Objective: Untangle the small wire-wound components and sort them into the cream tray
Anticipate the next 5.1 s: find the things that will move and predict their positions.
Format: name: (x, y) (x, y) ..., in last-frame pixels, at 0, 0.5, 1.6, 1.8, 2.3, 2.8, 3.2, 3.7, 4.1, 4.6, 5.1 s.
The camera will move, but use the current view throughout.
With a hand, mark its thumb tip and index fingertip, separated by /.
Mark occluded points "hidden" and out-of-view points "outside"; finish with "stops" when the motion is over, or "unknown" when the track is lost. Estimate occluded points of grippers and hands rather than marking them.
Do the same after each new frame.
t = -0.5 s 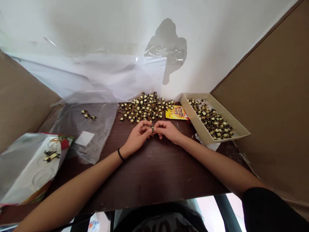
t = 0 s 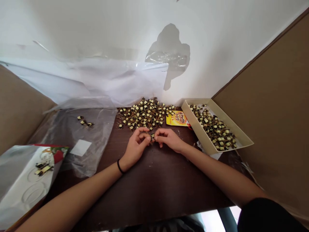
right hand: (154, 139)/(156, 140) (160, 127)/(157, 132) (153, 137)/(155, 140) stops

